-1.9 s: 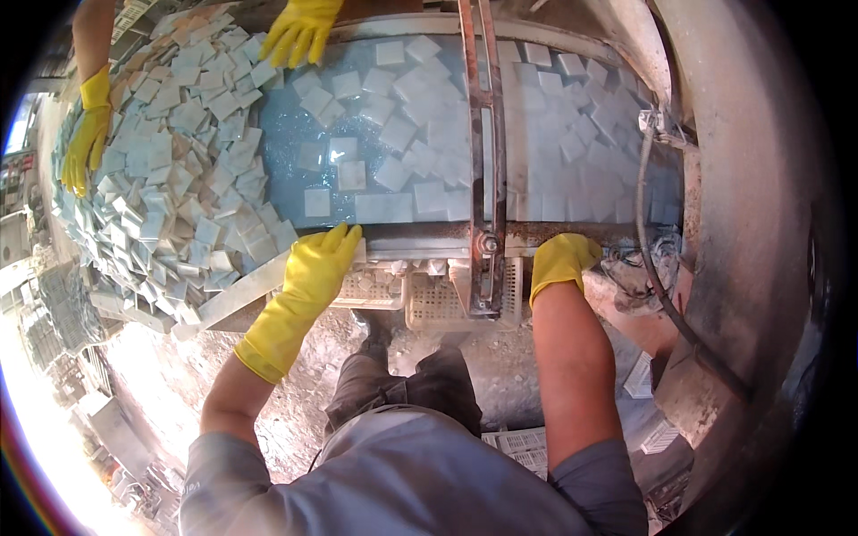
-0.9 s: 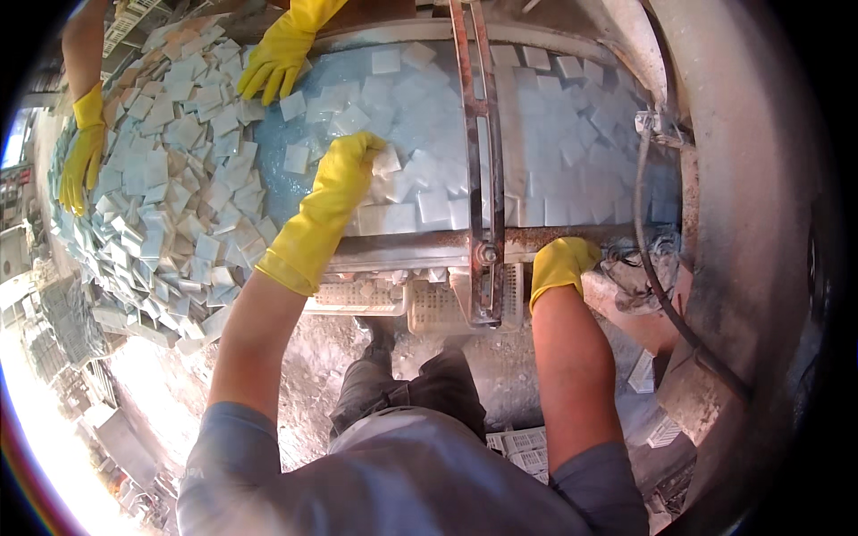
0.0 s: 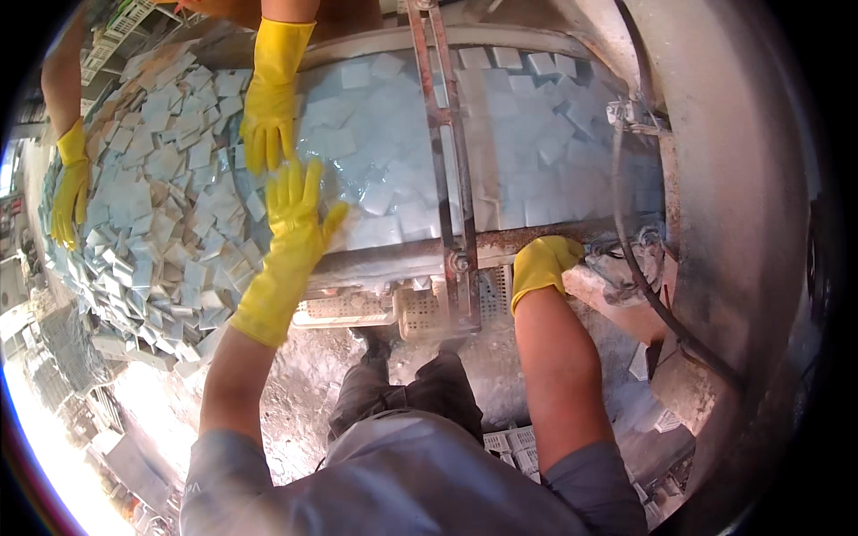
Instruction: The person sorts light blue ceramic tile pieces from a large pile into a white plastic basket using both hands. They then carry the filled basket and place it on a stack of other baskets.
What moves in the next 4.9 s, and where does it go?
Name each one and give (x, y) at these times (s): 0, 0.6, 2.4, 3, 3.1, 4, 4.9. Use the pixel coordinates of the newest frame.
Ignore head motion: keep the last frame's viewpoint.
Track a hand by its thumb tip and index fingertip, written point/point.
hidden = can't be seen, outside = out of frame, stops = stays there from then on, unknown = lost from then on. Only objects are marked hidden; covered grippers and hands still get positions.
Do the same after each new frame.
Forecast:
left hand: (333, 202)/(316, 163) (392, 215)/(353, 171) (402, 195)/(383, 142) (318, 193)/(287, 157) (351, 191)/(307, 154) (402, 190)/(396, 143) (395, 191)/(387, 135)

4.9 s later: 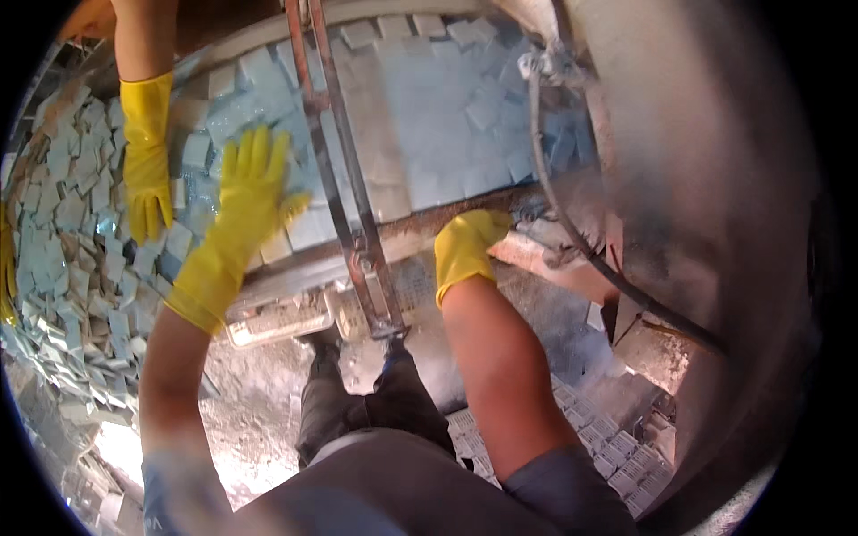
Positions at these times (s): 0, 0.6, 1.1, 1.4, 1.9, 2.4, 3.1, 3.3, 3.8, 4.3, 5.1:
left hand: (301, 192)/(284, 132) (320, 156)/(298, 101) (290, 189)/(263, 140) (286, 191)/(260, 142) (294, 189)/(259, 142) (297, 194)/(260, 145) (293, 178)/(263, 132) (321, 174)/(305, 121) (393, 181)/(378, 121) (295, 185)/(263, 133) (271, 198)/(235, 159)
right hand: (470, 235)/(486, 227) (467, 240)/(484, 231) (500, 203)/(520, 181) (464, 36)/(468, 20) (477, 35)/(506, 33) (471, 60)/(503, 48) (464, 96)/(501, 83) (473, 159)/(511, 145) (456, 165)/(495, 142) (469, 161)/(501, 144) (469, 156)/(501, 139)

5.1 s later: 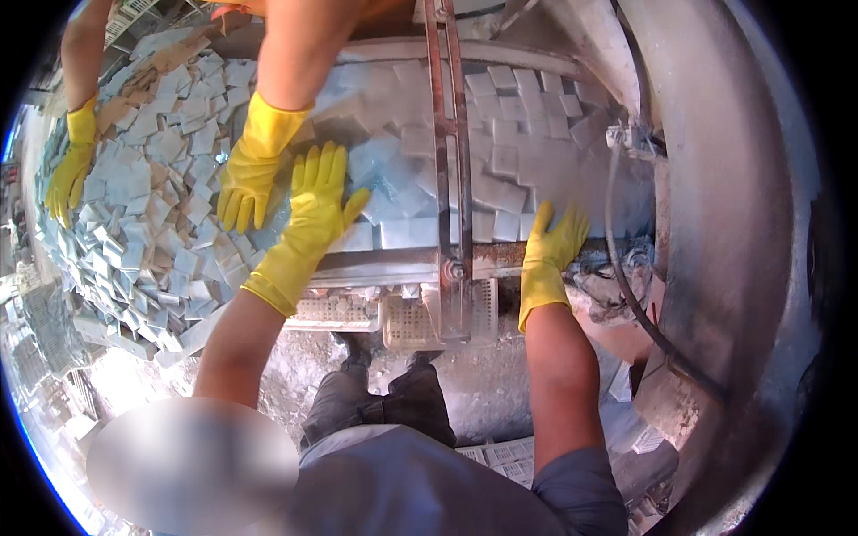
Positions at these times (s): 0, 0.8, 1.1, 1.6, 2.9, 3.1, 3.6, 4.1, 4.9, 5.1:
left hand: (367, 198)/(345, 154) (354, 237)/(320, 192) (391, 266)/(372, 216) (373, 247)/(355, 202) (363, 217)/(344, 173) (385, 224)/(362, 178) (404, 233)/(388, 183) (342, 188)/(338, 169) (357, 159)/(347, 131) (349, 165)/(335, 130)
right hand: (545, 203)/(574, 195) (547, 203)/(576, 193) (546, 201)/(576, 191) (546, 201)/(575, 192) (543, 202)/(573, 193) (542, 201)/(571, 191) (530, 209)/(557, 188) (442, 248)/(488, 220) stops

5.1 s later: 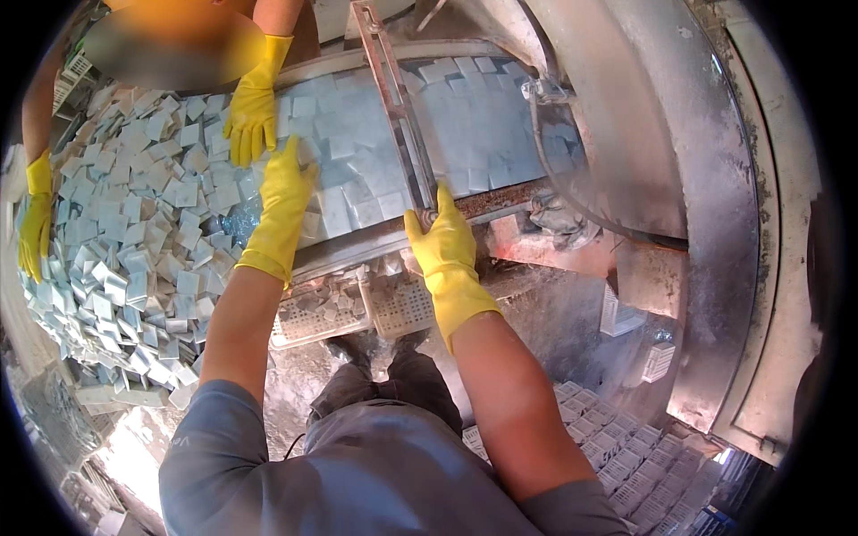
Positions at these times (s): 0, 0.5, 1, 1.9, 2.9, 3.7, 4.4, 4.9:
left hand: (314, 168)/(295, 141) (305, 177)/(306, 161) (295, 195)/(305, 175) (330, 175)/(331, 164) (311, 179)/(289, 145) (377, 205)/(359, 164) (355, 215)/(325, 181) (325, 214)/(314, 181)

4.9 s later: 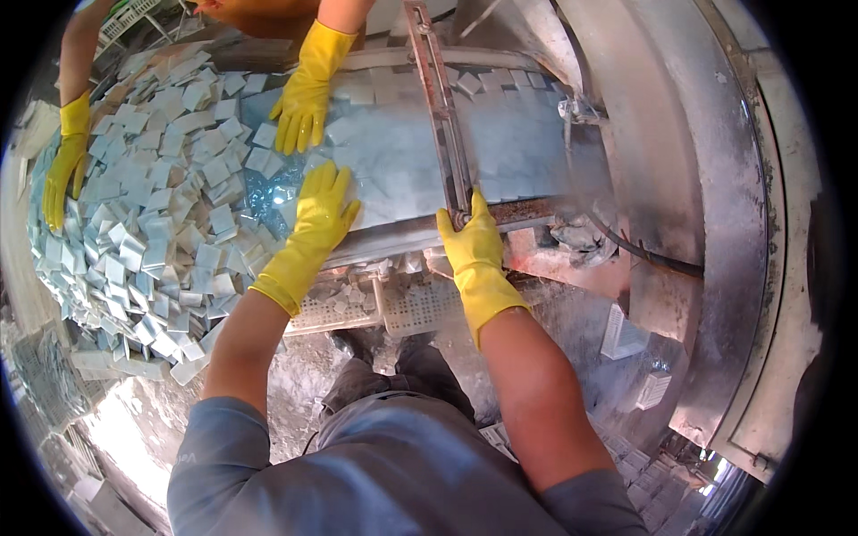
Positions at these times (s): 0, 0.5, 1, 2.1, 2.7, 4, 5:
left hand: (354, 205)/(347, 171) (350, 189)/(343, 148) (374, 197)/(361, 154) (349, 225)/(320, 182) (321, 225)/(331, 199) (387, 219)/(383, 171) (364, 354)/(355, 326)

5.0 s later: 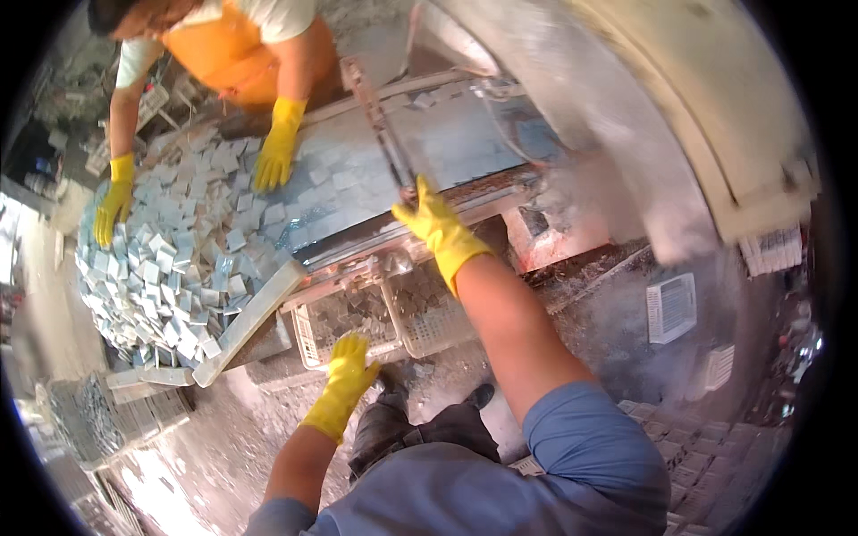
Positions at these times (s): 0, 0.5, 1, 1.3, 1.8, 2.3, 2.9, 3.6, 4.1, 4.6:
long metal splash guard panel: hidden (686, 219) (686, 219) (686, 219) (690, 183) (676, 185) (687, 195) (710, 168) (719, 168) (656, 178)
left hand: (377, 363)/(364, 337) (361, 422)/(345, 414) (613, 301)/(607, 287) (674, 261)/(680, 240) (677, 190)/(663, 178) (621, 150)/(597, 134) (608, 144)/(580, 134) (677, 191)/(662, 179) (672, 186)/(658, 169) (680, 173)/(670, 157)
right hand: (395, 212)/(422, 184) (555, 445)/(561, 439) (569, 435)/(568, 436) (602, 444)/(613, 436) (709, 226)/(706, 221) (700, 150)/(696, 153) (705, 156)/(702, 156) (695, 152)/(694, 156) (704, 151)/(704, 142) (717, 137)/(718, 132)

